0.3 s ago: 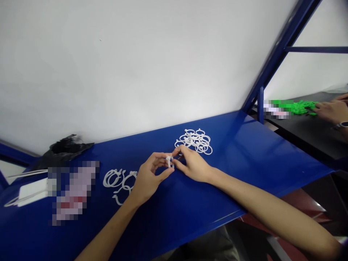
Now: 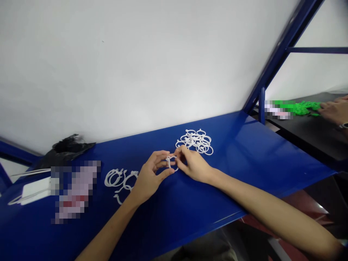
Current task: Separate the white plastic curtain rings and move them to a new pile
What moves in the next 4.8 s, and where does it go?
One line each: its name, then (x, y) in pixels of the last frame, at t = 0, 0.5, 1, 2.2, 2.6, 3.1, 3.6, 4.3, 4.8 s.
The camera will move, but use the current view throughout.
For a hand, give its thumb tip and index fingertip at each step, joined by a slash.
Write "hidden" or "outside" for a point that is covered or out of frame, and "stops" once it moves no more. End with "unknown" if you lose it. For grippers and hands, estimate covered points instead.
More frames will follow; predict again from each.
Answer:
white plastic curtain ring: (172, 164) (172, 171) (177, 156) hidden hidden hidden hidden hidden hidden
white plastic curtain ring: (131, 180) (131, 180) hidden (132, 180) (138, 174) (157, 168) (175, 167) (175, 176) (176, 172)
white plastic curtain ring: (130, 182) (130, 182) hidden (130, 181) (137, 174) (154, 169) (162, 170) (163, 177) (163, 177)
left hand: (174, 169)/(168, 155) (166, 161)/(167, 164) (161, 157)/(155, 153) (128, 171)/(136, 165) (140, 166)/(141, 166) (155, 162)/(157, 160) (165, 162)/(168, 161) (165, 165)/(169, 164) (168, 165)/(170, 164)
right hand: (177, 160)/(175, 157) (174, 165)/(173, 167) (177, 155)/(174, 155) (193, 154)/(189, 152) (192, 149)/(192, 150) (183, 155)/(184, 155) (175, 160)/(175, 162) (172, 168)/(174, 170) (173, 167)/(175, 168)

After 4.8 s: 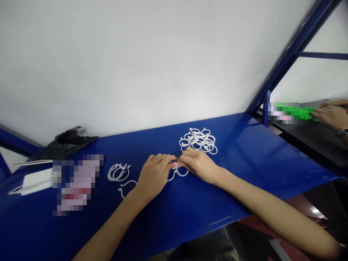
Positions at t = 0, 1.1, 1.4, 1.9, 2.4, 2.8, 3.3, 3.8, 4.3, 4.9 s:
white plastic curtain ring: (182, 170) (194, 144) hidden hidden hidden hidden hidden hidden hidden hidden
white plastic curtain ring: (169, 174) (170, 169) (174, 162) (178, 162) (179, 171) (185, 156) (198, 140) hidden hidden hidden
white plastic curtain ring: (128, 189) (128, 189) (128, 189) (128, 189) (128, 189) (141, 180) (154, 169) (166, 160) (183, 167) (180, 168)
left hand: (173, 162)/(175, 162) (175, 166)/(178, 165) (173, 161)/(171, 161) (172, 161)/(171, 161) (169, 164)/(171, 169) (163, 163)/(156, 151) (178, 174)/(179, 161) (167, 165)/(166, 153) (176, 169)/(180, 161) (169, 161)/(173, 165)
right hand: (178, 164)/(179, 166) (192, 143)/(190, 144) (181, 165)/(175, 157) (181, 160)/(176, 154) (178, 167)/(179, 172) (185, 151)/(183, 151) (197, 142)/(197, 142) (187, 151)/(186, 150) (180, 160)/(178, 161) (177, 164)/(176, 163)

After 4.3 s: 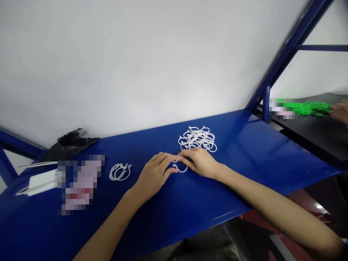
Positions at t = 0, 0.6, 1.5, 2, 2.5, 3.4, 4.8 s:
white plastic curtain ring: (181, 165) (178, 166) (180, 165) (180, 158) (202, 136) hidden hidden
white plastic curtain ring: (117, 173) (117, 173) (117, 173) (117, 173) (141, 170) (176, 167) (177, 168)
white plastic curtain ring: (119, 172) (119, 172) (119, 172) (119, 172) (137, 168) (167, 163) (159, 157)
left hand: (176, 167)/(180, 159) (168, 160)/(173, 163) (170, 159)/(172, 163) (167, 156)/(161, 152) (119, 166)/(130, 159) (170, 160)/(166, 165) (170, 160)/(171, 161)
right hand: (179, 158)/(177, 159) (176, 162)/(175, 161) (179, 160)/(182, 163) (180, 154)/(178, 151) (202, 132)/(201, 132) (175, 165)/(176, 163) (178, 162)/(177, 164)

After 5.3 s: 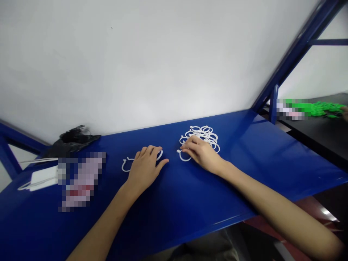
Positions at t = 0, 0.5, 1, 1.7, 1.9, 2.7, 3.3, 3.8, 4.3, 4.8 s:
white plastic curtain ring: (185, 155) (201, 133) hidden hidden hidden hidden hidden hidden hidden hidden
white plastic curtain ring: (158, 154) (164, 160) (169, 160) (179, 171) (179, 173) (179, 176) (193, 126) hidden hidden hidden
white plastic curtain ring: (128, 165) (128, 165) (128, 165) (128, 165) (128, 165) (128, 165) (136, 167) (141, 168) (146, 181) (158, 177)
left hand: (166, 158)/(161, 149) (170, 160)/(172, 154) (174, 165)/(171, 152) (172, 160)/(174, 157) (169, 161)/(173, 160) (172, 161)/(174, 169) (141, 153)/(135, 151) (157, 166)/(151, 152) (151, 155)/(159, 152) (162, 164)/(166, 161)
right hand: (184, 149)/(180, 150) (197, 128)/(198, 130) (185, 148)/(184, 147) (179, 164)/(181, 168) (180, 165)/(182, 172) (176, 169)/(183, 174) (192, 125)/(192, 125) (185, 140)/(185, 140) (174, 170)/(172, 167) (171, 178)/(171, 170)

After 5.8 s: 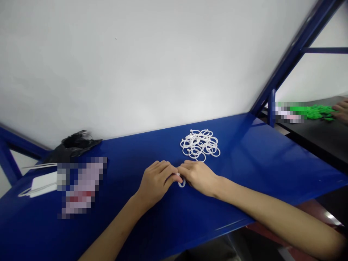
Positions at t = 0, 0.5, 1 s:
white plastic curtain ring: (181, 181) (178, 174) (179, 158)
left hand: (179, 172)/(175, 177) (175, 168)/(174, 169) (173, 165)/(173, 157)
right hand: (180, 173)/(181, 177) (178, 168)/(175, 166) (180, 162)/(178, 161)

